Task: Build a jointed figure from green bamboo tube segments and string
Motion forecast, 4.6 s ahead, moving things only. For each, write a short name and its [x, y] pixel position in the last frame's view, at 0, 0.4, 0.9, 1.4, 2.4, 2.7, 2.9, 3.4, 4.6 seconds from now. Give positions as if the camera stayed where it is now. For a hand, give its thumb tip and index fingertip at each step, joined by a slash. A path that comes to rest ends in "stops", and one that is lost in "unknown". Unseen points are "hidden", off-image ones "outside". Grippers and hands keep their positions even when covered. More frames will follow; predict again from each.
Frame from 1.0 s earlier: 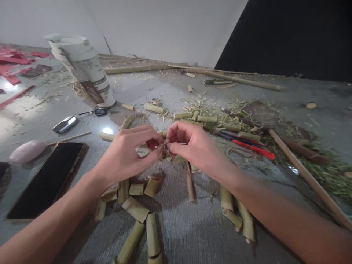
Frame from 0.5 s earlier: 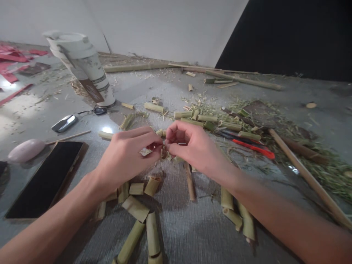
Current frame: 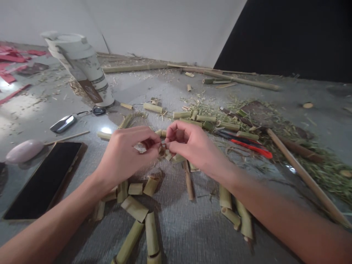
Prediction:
right hand: [167, 146]/[169, 143] [168, 147]/[168, 142] [167, 147]/[168, 142] [166, 144]/[168, 141] [165, 147]/[161, 150] [167, 144]/[171, 150] [169, 143]/[171, 150] [165, 145]/[166, 141] [158, 148]/[157, 149]

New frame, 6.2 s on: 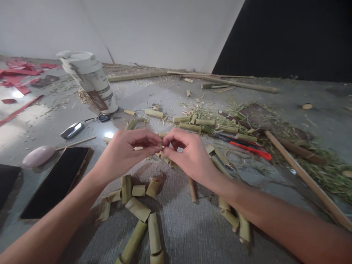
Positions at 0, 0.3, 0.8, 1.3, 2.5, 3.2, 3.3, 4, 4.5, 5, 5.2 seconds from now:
partly strung bamboo figure: [164, 158] [165, 157] [166, 159] [165, 159] [166, 159] [168, 160] [168, 160] [164, 160] [157, 160] stops
left hand: [162, 148]/[163, 147] [161, 147]/[162, 144] [162, 149]/[166, 145] [159, 144]/[162, 148] [158, 148]/[163, 144] [162, 151]/[162, 155] [162, 147]/[161, 153] [159, 142]/[157, 153] [158, 148]/[152, 159] [157, 143]/[151, 155] [156, 144]/[151, 156]
right hand: [164, 149]/[165, 151] [167, 147]/[162, 148] [159, 147]/[166, 148] [159, 148]/[162, 150] [162, 147]/[163, 151] [161, 147]/[162, 152] [161, 147]/[161, 152] [159, 149]/[161, 157] [158, 154]/[160, 163] [155, 153]/[158, 161] [156, 153]/[159, 161]

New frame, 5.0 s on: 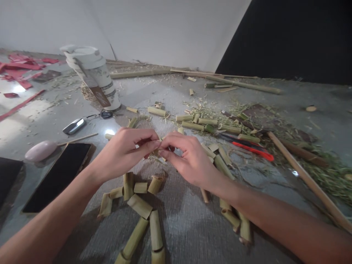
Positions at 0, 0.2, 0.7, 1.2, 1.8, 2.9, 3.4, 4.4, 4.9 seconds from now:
short bamboo tube segment: hidden hidden hidden [181, 133] [174, 136] [171, 138] [168, 140] [164, 143] [164, 142]
left hand: [160, 141]/[154, 153] [160, 142]/[154, 154] [158, 138]/[156, 146] [161, 140]/[163, 140] [160, 134]/[166, 138] [163, 139]/[162, 143] [165, 142]/[164, 136] [167, 142]/[166, 145] [165, 142]/[168, 137]
right hand: [158, 151]/[161, 159] [159, 151]/[162, 159] [179, 128]/[172, 135] [183, 137]/[179, 136] [175, 140]/[174, 139] [172, 141]/[167, 140] [172, 143]/[165, 143] [173, 140]/[172, 144] [172, 139]/[173, 144]

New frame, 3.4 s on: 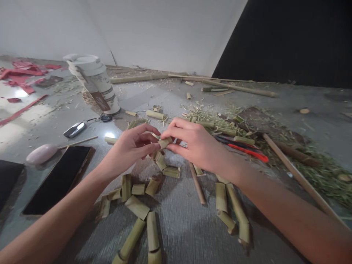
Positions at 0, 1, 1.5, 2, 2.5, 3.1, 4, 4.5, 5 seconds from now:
partly strung bamboo figure: [161, 161] [160, 161] [162, 161] [163, 160] [163, 159] [163, 160] [164, 162] [152, 162] [154, 153]
short bamboo tube segment: [165, 142] [161, 145] [162, 144] [161, 145] [159, 145] [162, 145] [163, 152] [154, 142] [153, 134]
left hand: [162, 145]/[161, 138] [164, 144]/[163, 147] [162, 144]/[165, 139] [160, 147]/[169, 141] [161, 149]/[165, 145] [162, 150]/[160, 141] [162, 159]/[159, 143] [144, 156]/[151, 156] [148, 154]/[158, 147]
right hand: [168, 145]/[161, 145] [169, 142]/[168, 146] [169, 141]/[170, 146] [166, 143]/[166, 147] [162, 147]/[167, 148] [164, 143]/[169, 145] [168, 159]/[160, 149] [163, 166]/[171, 164] [165, 152]/[170, 156]

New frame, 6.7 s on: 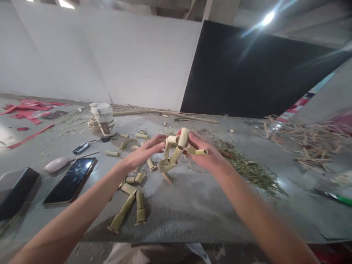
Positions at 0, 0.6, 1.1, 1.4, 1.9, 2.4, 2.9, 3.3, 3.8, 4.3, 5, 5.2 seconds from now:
jointed green bamboo figure: [178, 153] [192, 165] [183, 171] [182, 172] [182, 173] [178, 173] [174, 176] stops
left hand: [167, 145]/[172, 139] [196, 204]/[196, 190] [174, 202]/[176, 191] [175, 187]/[179, 181] [175, 166]/[176, 161] [171, 163]/[174, 157] [164, 164]/[169, 164] [163, 233]/[168, 204] [162, 218]/[164, 210] [159, 183]/[158, 186] [159, 174]/[155, 178] [161, 172]/[156, 175]
right hand: [187, 133]/[176, 135] [196, 139]/[187, 142] [185, 151]/[181, 158] [190, 154]/[189, 157] [186, 166]/[178, 159] [186, 166]/[179, 162] [184, 169]/[181, 168] [185, 172]/[187, 172] [187, 202]/[190, 202] [175, 220]/[187, 206] [182, 242]/[171, 207] [180, 245]/[171, 210]

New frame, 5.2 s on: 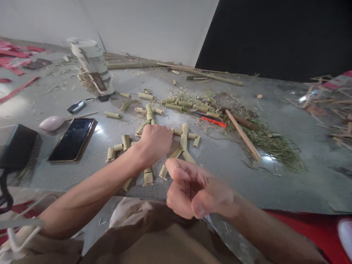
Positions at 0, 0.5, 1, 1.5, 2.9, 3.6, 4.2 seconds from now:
left hand: [169, 139]/[163, 141] [174, 129]/[176, 126] [177, 131]/[182, 125] [177, 132]/[178, 131] stops
right hand: [203, 236]/[186, 185] [183, 127]/[188, 126] [188, 123]/[188, 127] [188, 124]/[189, 127] stops

